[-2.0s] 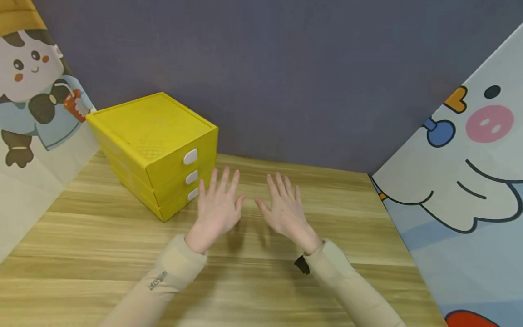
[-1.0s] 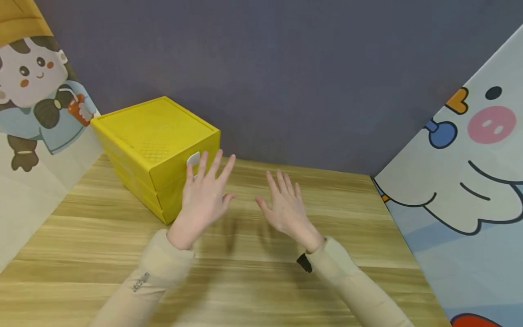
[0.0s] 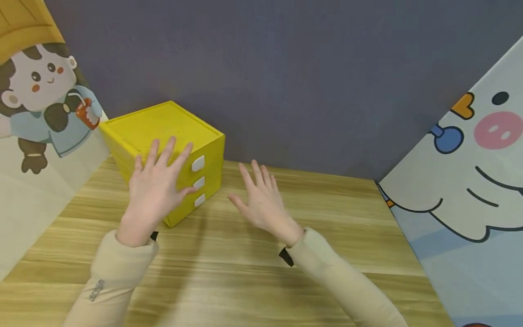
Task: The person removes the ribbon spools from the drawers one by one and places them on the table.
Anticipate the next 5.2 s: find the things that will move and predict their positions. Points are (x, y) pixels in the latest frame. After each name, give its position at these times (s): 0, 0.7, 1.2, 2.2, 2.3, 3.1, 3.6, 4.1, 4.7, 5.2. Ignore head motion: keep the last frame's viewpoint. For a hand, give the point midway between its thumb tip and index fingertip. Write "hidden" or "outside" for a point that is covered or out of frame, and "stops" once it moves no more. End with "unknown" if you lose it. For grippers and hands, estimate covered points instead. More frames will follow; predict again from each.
yellow top drawer with white handle: (200, 163) (200, 163) (200, 163) (190, 168) (190, 169) (196, 171) (199, 173) (201, 176) (205, 178) (206, 180)
left hand: (193, 168) (173, 173) (165, 176) stops
right hand: (235, 179) (194, 172) (187, 173) (193, 169) (194, 169) (205, 177) (212, 185) (219, 191) (224, 195) (227, 198)

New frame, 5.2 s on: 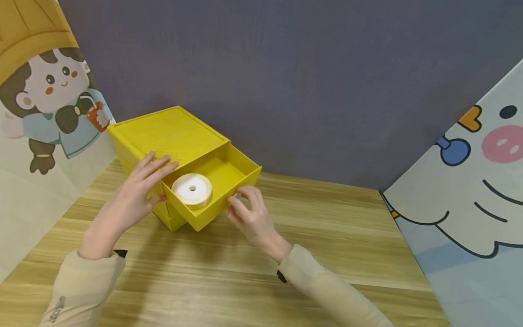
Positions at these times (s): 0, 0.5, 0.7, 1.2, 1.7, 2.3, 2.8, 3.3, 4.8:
cream ribbon spool: (193, 190) (193, 190) (193, 190) (193, 190) (193, 190) (193, 190) (193, 190) (193, 191) (210, 186)
right hand: (232, 203) (235, 206) (234, 206) (234, 206) (244, 195) (224, 177) (198, 180) (186, 195) (198, 194)

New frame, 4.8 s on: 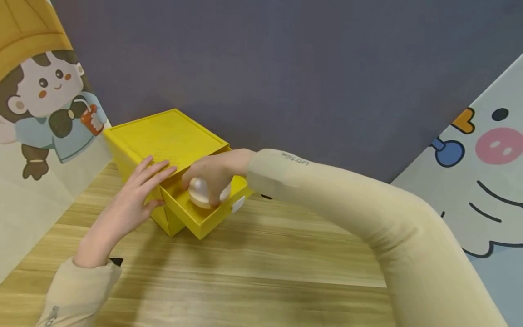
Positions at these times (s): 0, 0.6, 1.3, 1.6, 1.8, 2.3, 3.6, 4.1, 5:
cream ribbon spool: (209, 190) (256, 152) (304, 165) (301, 177) (300, 184) (294, 202) (292, 208) stops
right hand: (198, 198) (247, 156) (298, 166) (296, 178) (294, 185) (288, 203) (285, 212) (283, 209) (274, 206)

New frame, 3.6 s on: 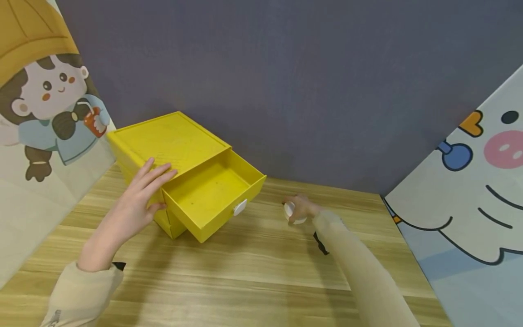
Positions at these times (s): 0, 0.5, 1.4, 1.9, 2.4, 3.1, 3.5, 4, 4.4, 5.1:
yellow top drawer with white handle: (215, 193) (215, 193) (215, 193) (215, 193) (215, 193) (215, 193) (214, 194) (212, 192) (209, 189) (206, 185)
right hand: (288, 215) (286, 213) (277, 209) (268, 223) (256, 228) (238, 230) (235, 221) (231, 211) (224, 202) (210, 194)

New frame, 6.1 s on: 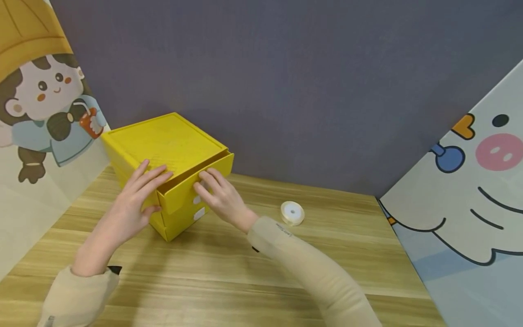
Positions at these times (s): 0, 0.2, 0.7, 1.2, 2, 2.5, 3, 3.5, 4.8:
right hand: (198, 185) (197, 184) (195, 182) (194, 179) (194, 181) (198, 191) (198, 201) stops

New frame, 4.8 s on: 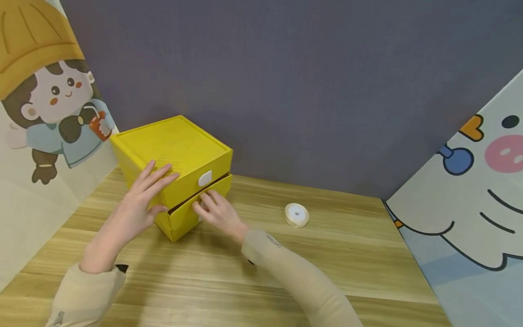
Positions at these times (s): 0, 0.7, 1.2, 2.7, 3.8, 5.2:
yellow middle drawer with white handle: (198, 205) (205, 207) (208, 212) (218, 224) stops
right hand: (202, 202) (211, 212) (218, 219) (240, 241) (242, 225) (201, 227)

